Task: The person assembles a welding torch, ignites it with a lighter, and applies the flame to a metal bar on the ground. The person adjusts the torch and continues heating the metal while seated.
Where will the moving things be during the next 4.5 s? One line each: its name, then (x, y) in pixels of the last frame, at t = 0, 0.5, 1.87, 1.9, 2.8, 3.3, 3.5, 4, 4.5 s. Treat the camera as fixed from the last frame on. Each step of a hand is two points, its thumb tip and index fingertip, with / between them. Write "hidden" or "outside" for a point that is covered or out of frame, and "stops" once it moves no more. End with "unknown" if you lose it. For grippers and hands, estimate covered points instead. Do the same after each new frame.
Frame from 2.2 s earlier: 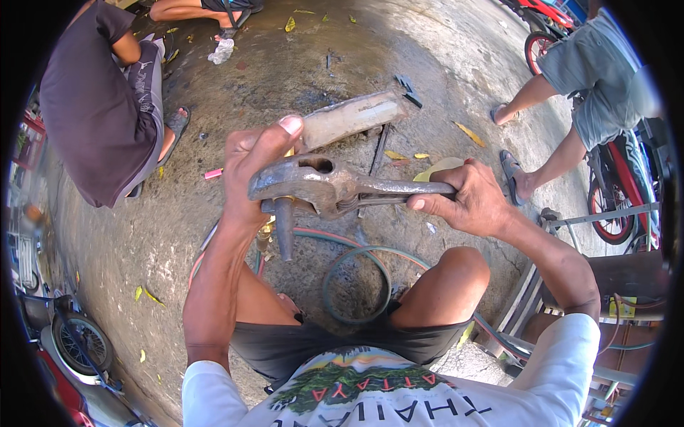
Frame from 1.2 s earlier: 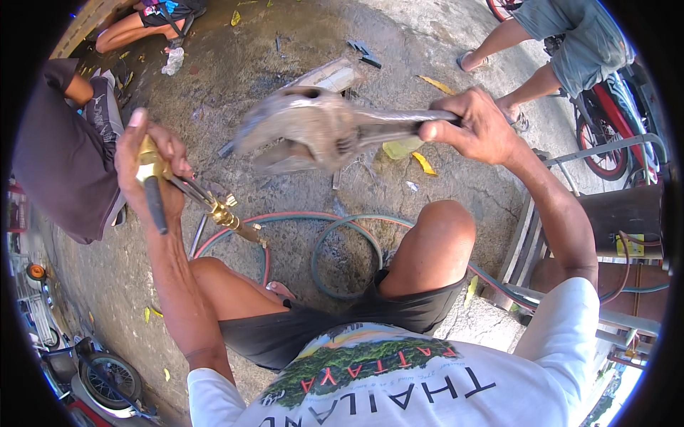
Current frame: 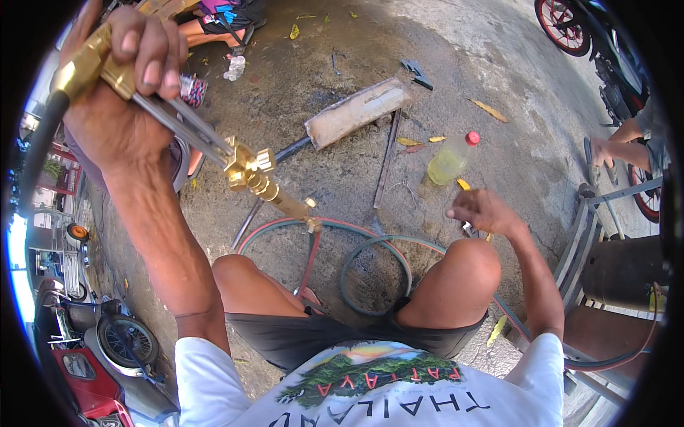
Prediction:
brass welding torch: (240, 165) (320, 133) (474, 81) (475, 79) (486, 76) (463, 85) (461, 85) (452, 74) (455, 67)
small dark lighter: hidden hidden hidden hidden hidden (302, 211) (319, 215) (338, 10) outside
right hand: (449, 215)/(459, 215) (320, 209)/(320, 221) (512, 85)/(456, 91) (514, 84)/(457, 89) (523, 88)/(467, 90) (501, 83)/(444, 96) (500, 80)/(445, 94) (495, 79)/(435, 92) (498, 82)/(434, 93)

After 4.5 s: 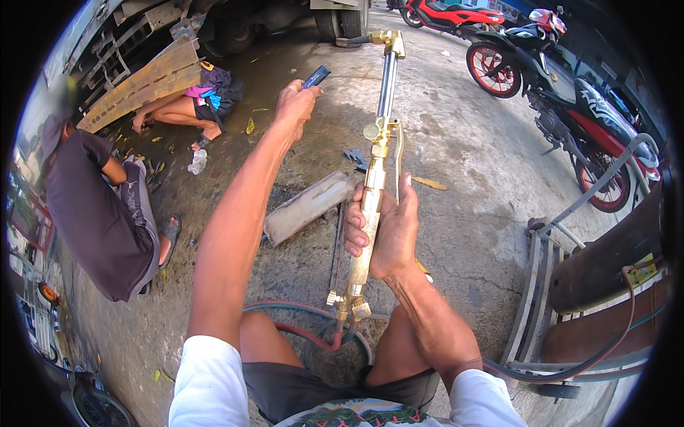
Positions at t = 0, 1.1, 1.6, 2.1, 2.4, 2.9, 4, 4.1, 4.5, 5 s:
brass welding torch: (376, 171) (408, 172) (449, 183) (450, 184) (451, 185) (457, 186) (441, 183) stops
small dark lighter: (315, 78) (340, 187) (376, 223) (379, 231) (382, 234) (387, 233) (459, 135) (458, 132) (453, 127) (451, 123)
left hand: (323, 87)/(314, 91) (358, 193)/(357, 207) (396, 235)/(398, 236) (399, 246)/(404, 240) (399, 248)/(405, 241) (403, 247)/(410, 243) (456, 142)/(439, 147) (459, 139)/(441, 147) (457, 137)/(440, 147) (454, 133)/(437, 143)
right hand: (414, 174)/(360, 198) (439, 168)/(398, 178) (480, 176)/(447, 179) (481, 177)/(448, 182) (482, 177)/(448, 184) (486, 180)/(453, 186) (464, 174)/(431, 189) stops

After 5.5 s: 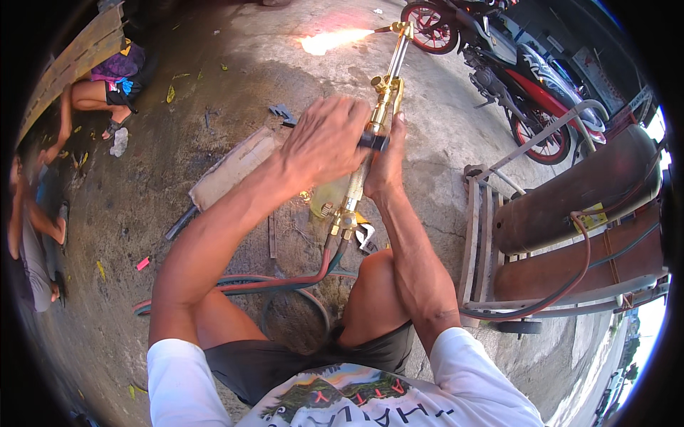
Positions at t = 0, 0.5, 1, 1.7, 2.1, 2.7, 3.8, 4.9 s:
brass welding torch: (375, 126) (373, 124) (383, 125) (390, 125) (374, 128) (378, 132) (356, 138) (351, 139)
small dark lighter: (372, 141) (358, 248) (374, 222) (371, 147) (368, 71) (381, 74) (345, 84) (338, 85)
left hand: (368, 142)/(356, 118) (342, 227)/(347, 222) (350, 219)/(341, 208) (381, 151)/(350, 155) (385, 69)/(361, 78) (390, 78)/(371, 88) (354, 86)/(339, 104) (348, 87)/(335, 107)
right hand: (405, 116)/(366, 132) (401, 114)/(364, 132) (414, 113)/(375, 128) (418, 115)/(382, 129) (404, 113)/(365, 131) (402, 115)/(367, 135) (374, 121)/(347, 145) (370, 120)/(344, 147)

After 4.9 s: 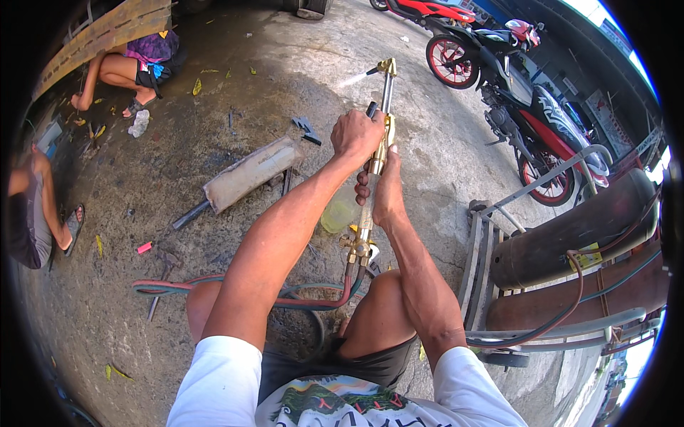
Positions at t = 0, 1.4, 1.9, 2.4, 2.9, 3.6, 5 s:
brass welding torch: (376, 162) (380, 158) (403, 153) (397, 153) (389, 153) (384, 146) (367, 145)
small dark lighter: (371, 110) (320, 116) (296, 165) (323, 163) hidden hidden hidden
plastic bottle with red cap and yellow liquid: (340, 211) (340, 211) (340, 211) (340, 211) (340, 211) hidden (368, 212)
left hand: (380, 114)/(364, 131) (335, 107)/(322, 140) (311, 162)/(287, 179) (329, 173)/(307, 181) (344, 166)/(332, 177) (378, 190)/(370, 194) (401, 202)/(407, 199)
right hand: (397, 148)/(368, 169) (410, 141)/(372, 156) (431, 148)/(399, 145) (426, 148)/(393, 147) (416, 149)/(382, 152) (402, 139)/(365, 158) (395, 136)/(352, 147)

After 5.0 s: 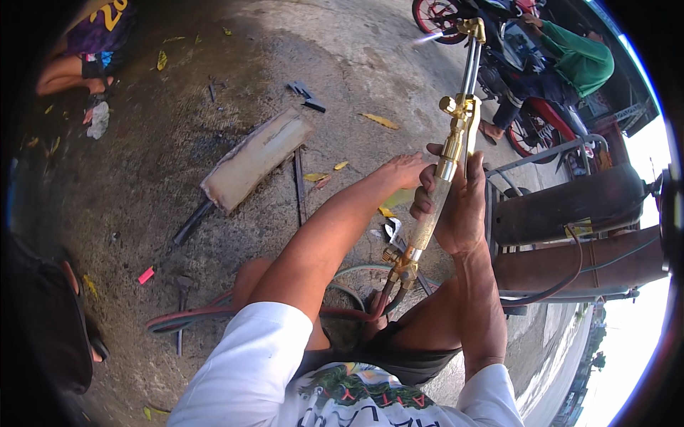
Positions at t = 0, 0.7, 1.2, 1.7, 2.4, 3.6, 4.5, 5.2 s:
brass welding torch: (451, 155) (441, 148) (435, 153) (445, 154) (377, 152) (402, 163) (375, 156) (362, 161)
small dark lighter: hidden (376, 186) hidden hidden hidden (382, 151) (361, 149) (350, 159)
left hand: (432, 182)/(433, 177) (377, 190)/(373, 185) (379, 187)/(349, 196) (378, 195)/(376, 190) (348, 183)/(346, 187) (400, 159)/(385, 167) (377, 148)/(378, 155) (362, 159)/(362, 164)
right hand: (485, 154)/(429, 152) (467, 147)/(423, 156) (459, 157)/(419, 170) (464, 160)/(426, 172) (385, 153)/(364, 176) (415, 156)/(389, 174) (395, 158)/(367, 183) (378, 164)/(357, 190)

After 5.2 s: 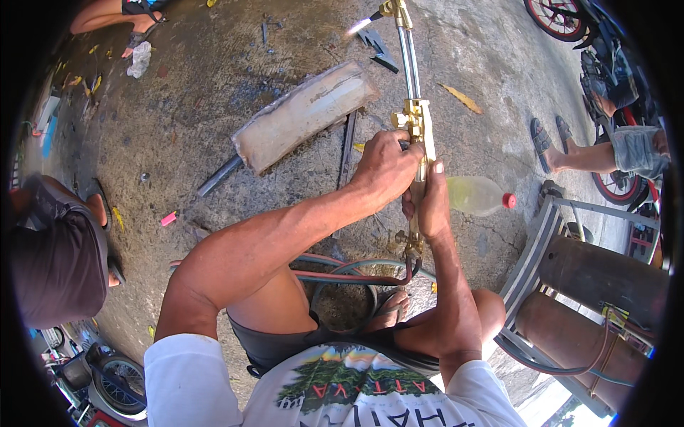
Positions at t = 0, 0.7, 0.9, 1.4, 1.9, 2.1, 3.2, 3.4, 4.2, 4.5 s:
brass welding torch: (419, 149) (404, 150) (398, 155) (387, 157) stops
left hand: (417, 149)/(417, 153) (404, 150)/(399, 161) (397, 151)/(391, 162) (387, 154)/(380, 162) (383, 154)/(379, 162) (380, 154)/(378, 163) stops
right hand: (438, 160)/(405, 181) (420, 161)/(400, 194) (412, 161)/(395, 193) (400, 159)/(387, 188) (395, 157)/(379, 182) stops

